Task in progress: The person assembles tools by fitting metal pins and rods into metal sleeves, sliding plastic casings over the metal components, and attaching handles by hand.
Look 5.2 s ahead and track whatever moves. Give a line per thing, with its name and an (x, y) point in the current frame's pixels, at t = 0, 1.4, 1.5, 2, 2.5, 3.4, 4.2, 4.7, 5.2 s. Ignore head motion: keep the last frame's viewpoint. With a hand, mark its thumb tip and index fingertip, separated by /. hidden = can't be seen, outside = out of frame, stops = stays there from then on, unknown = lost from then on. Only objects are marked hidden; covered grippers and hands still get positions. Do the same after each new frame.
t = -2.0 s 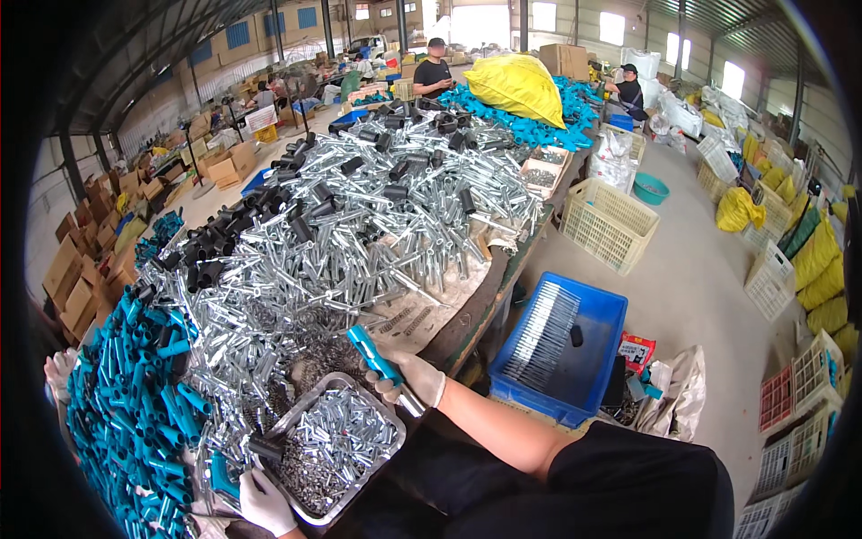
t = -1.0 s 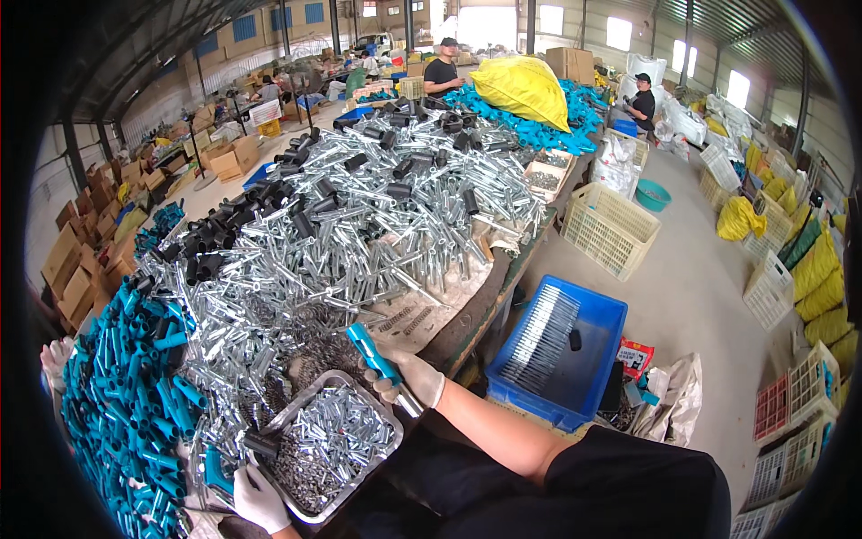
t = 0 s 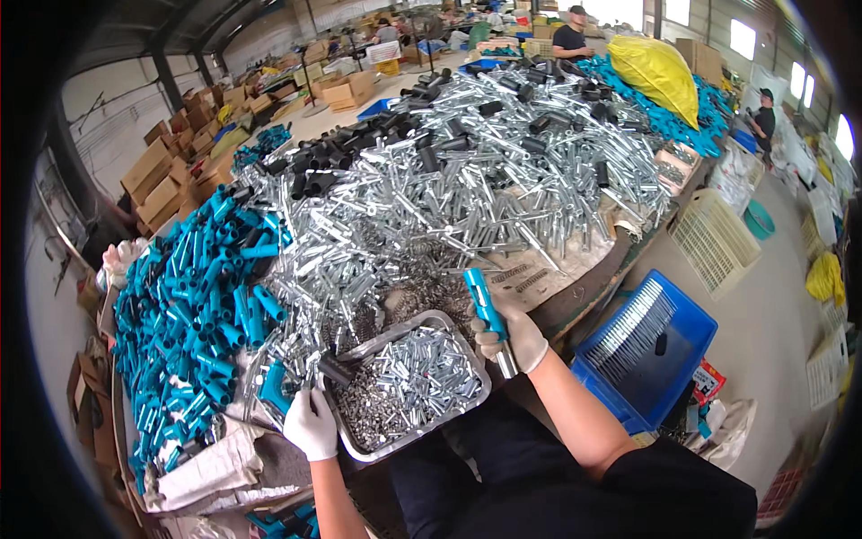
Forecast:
teal tube casing with metal sleeve: (492, 319) (491, 335) (490, 333) (496, 340) (478, 335) (487, 338) (485, 346) (476, 371) (488, 412)
black plastic grip sleeve: hidden hidden hidden hidden (455, 308) (466, 309) (462, 316) (457, 358) (465, 400)
teal pistol-grip handle: (272, 388) (272, 388) (272, 388) (272, 388) (272, 388) (272, 388) (272, 388) (272, 388) (286, 375)
left hand: (312, 390)/(313, 398) (459, 260)/(448, 261) (444, 260)/(430, 262) (474, 301)/(473, 297) (283, 310)/(274, 292) (454, 278)/(438, 288) (448, 272)/(432, 283) (419, 334)/(401, 334) (290, 387)/(272, 388)
right hand: (493, 295)/(475, 312) (485, 310)/(470, 331) (485, 310)/(470, 330) (494, 294)/(465, 316) (471, 305)/(445, 328) (481, 305)/(468, 337) (473, 315)/(469, 336) (454, 380)/(457, 365) (463, 420)/(463, 419)

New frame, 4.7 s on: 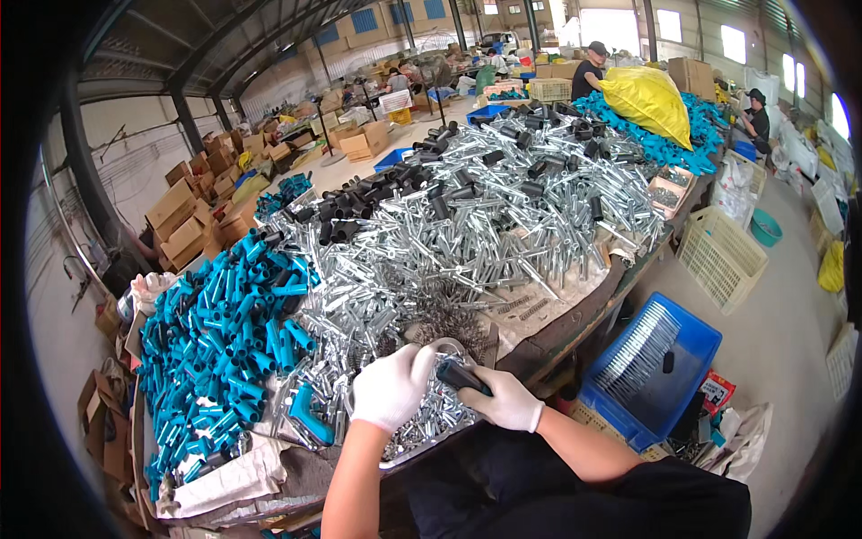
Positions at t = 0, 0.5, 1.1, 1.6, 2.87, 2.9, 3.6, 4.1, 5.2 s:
teal tube casing with metal sleeve: (480, 388) (490, 421) (503, 452) (502, 463) hidden hidden hidden hidden (492, 344)
black plastic grip sleeve: (462, 377) (469, 411) (476, 448) (468, 455) (464, 483) (468, 456) (439, 465) (456, 462) (520, 341)
teal pistol-grip handle: (306, 414) (311, 399) (396, 428) (409, 428) (405, 470) (406, 452) (392, 401) (418, 405) (571, 338)
left hand: (428, 355)/(413, 358) (315, 413)/(297, 413) (392, 442)/(371, 407) (423, 430)/(401, 412) (385, 410)/(412, 393) (393, 417)/(421, 398) (384, 414)/(413, 414) (413, 424)/(424, 418) (324, 379)/(322, 375)
right hand: (460, 396)/(463, 385) (467, 427)/(469, 429) (476, 466)/(473, 439) (472, 468)/(459, 464) (480, 472)/(473, 472) (479, 466)/(475, 464) (444, 492)/(440, 489) (450, 498)/(458, 499) (469, 340)/(457, 337)

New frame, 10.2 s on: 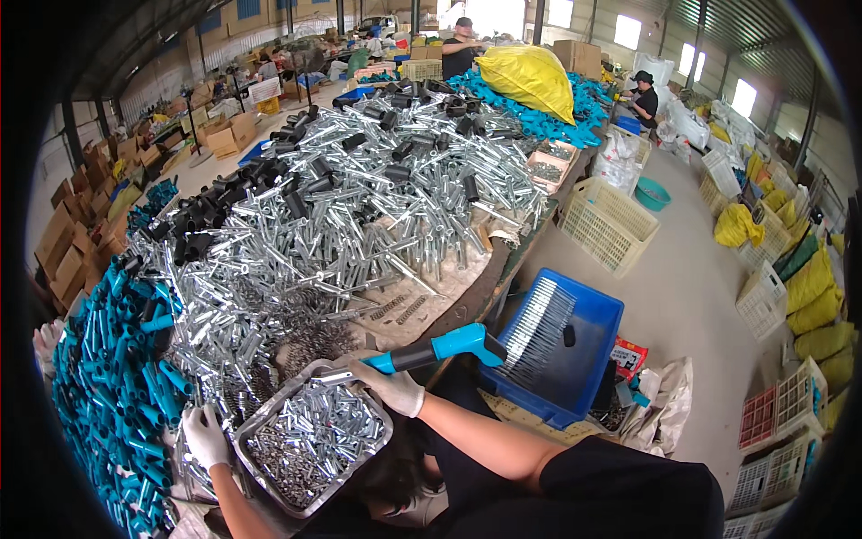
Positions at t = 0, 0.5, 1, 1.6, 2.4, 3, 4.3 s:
teal tube casing with metal sleeve: (379, 364) (376, 362) (377, 360) (391, 356) (400, 355) (376, 360) (437, 475)
black plastic grip sleeve: (412, 356) (410, 354) (410, 352) (424, 348) (433, 349) (414, 356) (470, 440)
teal pistol-grip handle: (470, 340) (467, 337) (469, 334) (474, 333) (481, 338) (473, 351) (507, 399)
left hand: (205, 409)/(204, 420) (204, 407)/(205, 417) (204, 405)/(205, 417) (208, 404)/(209, 417) (223, 417)/(219, 413) (224, 420)/(217, 418) (372, 520)/(392, 528)
right hand: (352, 364)/(340, 365) (349, 360)/(341, 364) (351, 360)/(342, 361) (363, 353)/(351, 360) (364, 357)/(356, 359) (354, 356)/(339, 356) (412, 510)/(392, 498)

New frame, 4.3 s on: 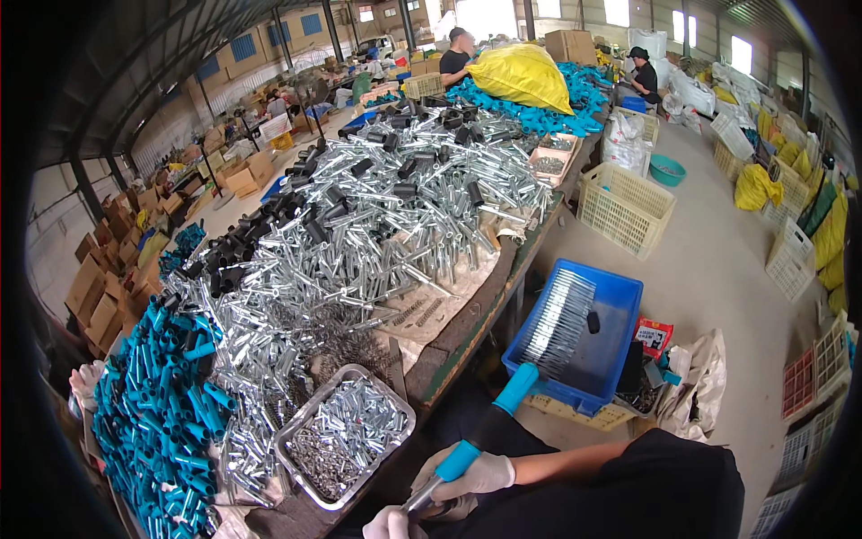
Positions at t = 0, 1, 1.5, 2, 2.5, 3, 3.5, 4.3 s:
teal tube casing with metal sleeve: (457, 462) (456, 458) (454, 453) (457, 452) (447, 444) (449, 439) stops
black plastic grip sleeve: (486, 427) (484, 424) (482, 420) (474, 411) (454, 401) (461, 398) stops
teal pistol-grip handle: (519, 385) (518, 383) (517, 377) (501, 356) (468, 338) (480, 338) (478, 341) (488, 344)
left hand: (394, 506)/(416, 515) (413, 511)/(418, 497) (403, 497)/(413, 491) (433, 499)/(444, 493) (465, 495)/(462, 500) (452, 488)/(456, 501) (451, 477)/(435, 491) (445, 470)/(439, 475)
right hand: (432, 496)/(415, 486) (431, 487)/(419, 478) (428, 482)/(418, 476) (436, 485)/(433, 482) (431, 477)/(430, 473) (425, 469)/(426, 466) (423, 465)/(428, 464) (423, 457)/(433, 456)

